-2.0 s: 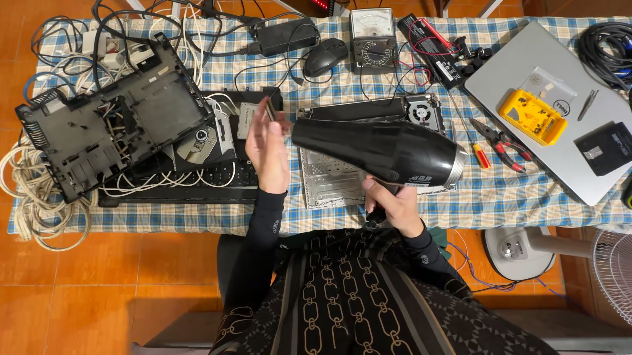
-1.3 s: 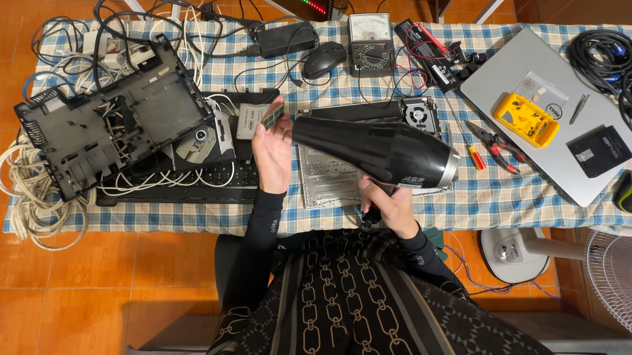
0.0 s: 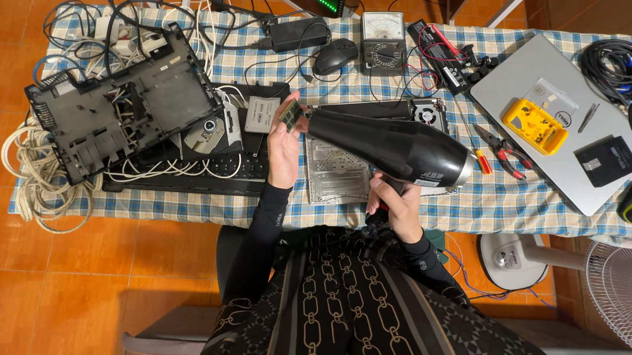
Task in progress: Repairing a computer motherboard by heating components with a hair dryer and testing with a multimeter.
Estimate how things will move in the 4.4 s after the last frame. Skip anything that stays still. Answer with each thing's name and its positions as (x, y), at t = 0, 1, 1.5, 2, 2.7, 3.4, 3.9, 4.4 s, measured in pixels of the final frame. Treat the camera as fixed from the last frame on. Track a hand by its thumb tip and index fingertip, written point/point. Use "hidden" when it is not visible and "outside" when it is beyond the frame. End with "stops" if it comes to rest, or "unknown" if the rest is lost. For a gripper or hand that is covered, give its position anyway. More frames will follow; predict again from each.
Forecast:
black hair dryer: (397, 148) (392, 95) (312, 60) (249, 71) stops
green RAM stick: (291, 113) (216, 127) (191, 136) (204, 127) (226, 129) (235, 122) (231, 123) (234, 127)
left hand: (282, 125)/(295, 94) (206, 144)/(212, 108) (179, 153)/(185, 114) (188, 145)/(200, 102) (209, 149)/(230, 102) (216, 139)/(238, 94) (216, 139)/(229, 95) (222, 141)/(234, 104)
right hand: (378, 182)/(376, 177) (385, 141)/(382, 134) (308, 87)/(313, 100) (338, 134)/(337, 141) outside/(608, 330) (603, 256)/(549, 289) (380, 260)/(380, 257) (375, 246)/(375, 241)

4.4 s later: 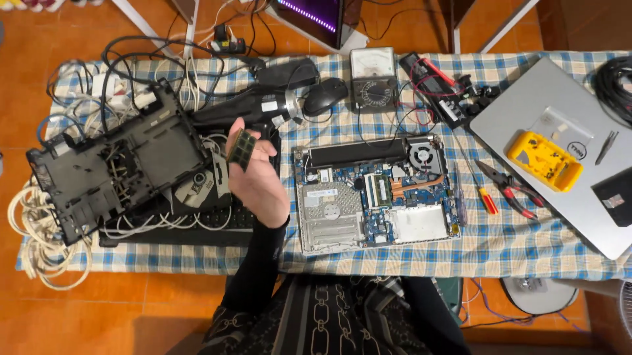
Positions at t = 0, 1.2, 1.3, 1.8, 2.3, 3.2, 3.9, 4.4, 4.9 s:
green RAM stick: (241, 148) (242, 136) (240, 132) (242, 129) (240, 128) (236, 124) (365, 170) (378, 186) (366, 176)
left hand: (230, 164)/(240, 124) (230, 151)/(238, 110) (230, 148)/(238, 107) (230, 144)/(239, 104) (230, 143)/(238, 104) (226, 138)/(233, 98) (368, 191)/(361, 136) (361, 190)/(376, 181) (350, 179)/(349, 157)
right hand: (394, 246)/(393, 241) (418, 285)/(416, 277) (418, 288)/(416, 280) (417, 293)/(415, 284) (417, 299)/(414, 288) (391, 262)/(390, 252) (440, 270)/(427, 254) (385, 202)/(385, 171) (377, 188)/(381, 164)

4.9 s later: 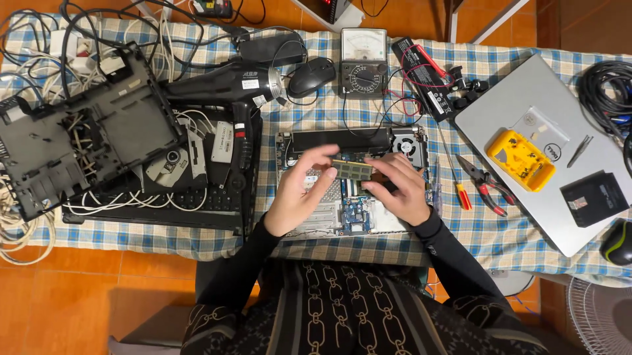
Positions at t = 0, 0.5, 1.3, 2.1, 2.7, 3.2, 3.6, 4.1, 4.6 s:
green RAM stick: (352, 171) (355, 168) (358, 158) (363, 155) (362, 155) (362, 155) (361, 155) (362, 155) (361, 164)
left hand: (334, 173)/(336, 151) (343, 183)/(345, 154) (345, 168)/(346, 146) (345, 166)/(350, 139) (344, 164)/(351, 141) (343, 164)/(350, 141) (344, 164)/(350, 143) (345, 167)/(350, 144) (353, 181)/(353, 156)
right hand: (362, 184)/(368, 160) (365, 181)/(371, 157) (370, 173)/(374, 146) (376, 170)/(381, 142) (374, 169)/(376, 148) (374, 169)/(376, 146) (373, 169)/(375, 145) (371, 170)/(377, 142) (370, 178)/(371, 152)

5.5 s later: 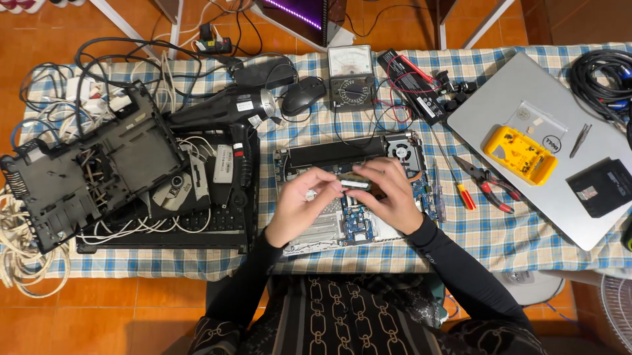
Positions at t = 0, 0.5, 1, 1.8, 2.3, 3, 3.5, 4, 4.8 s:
green RAM stick: (354, 182) (346, 173) (345, 171) (352, 175) (345, 168) (324, 102) (334, 134) (334, 148) (334, 137)
left hand: (337, 189)/(338, 184) (327, 179)/(329, 175) (328, 175)/(322, 164) (340, 196)/(349, 186) (328, 176)/(337, 160) (313, 117)/(313, 109) (324, 144)/(321, 143) (323, 159)/(320, 157) (326, 146)/(323, 144)
right hand: (349, 195)/(357, 169) (354, 188)/(364, 163) (353, 189)/(362, 165) (356, 186)/(363, 169) (358, 178)/(369, 158) (382, 154)/(385, 134) (387, 147)/(387, 139) (387, 151)/(386, 144) (374, 150)/(373, 137)

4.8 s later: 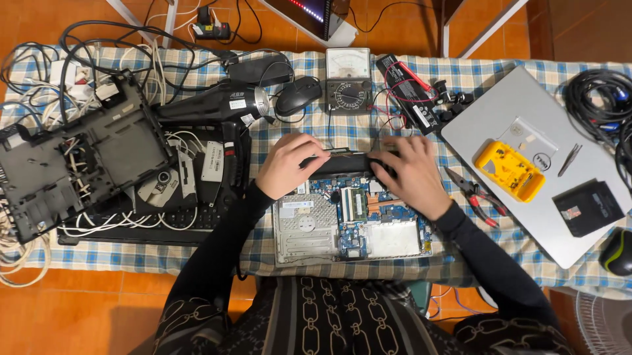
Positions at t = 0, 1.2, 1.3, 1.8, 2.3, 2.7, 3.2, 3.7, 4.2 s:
green RAM stick: (336, 151) (345, 153) (347, 154) (348, 157) (347, 156) (347, 158) stops
left hand: (326, 159)/(323, 156) (332, 161)/(330, 154) (334, 162)/(333, 154) (334, 160)/(335, 148) (339, 168)/(340, 146) (340, 170)/(341, 150) stops
right hand: (374, 167)/(374, 154) (361, 166)/(363, 151) (361, 162)/(364, 150) (355, 167)/(363, 148) (355, 168)/(364, 148) (355, 169)/(363, 150) stops

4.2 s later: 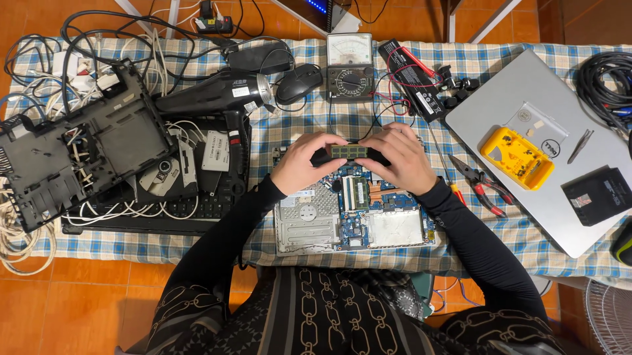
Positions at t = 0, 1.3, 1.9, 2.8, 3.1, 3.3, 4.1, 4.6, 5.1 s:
left hand: (343, 165)/(344, 144) (339, 158)/(341, 133) (337, 157)/(342, 136) (335, 153)/(341, 130) (335, 153)/(340, 130) (335, 153)/(338, 131) (336, 158)/(334, 140) (333, 155)/(331, 132) (331, 147)/(328, 127)
right hand: (359, 164)/(364, 142) (359, 160)/(366, 138) (358, 159)/(366, 138) (359, 155)/(366, 136) (359, 156)/(365, 136) (359, 155)/(366, 136) (358, 156)/(361, 139) (360, 159)/(360, 145) (394, 126)/(392, 123)

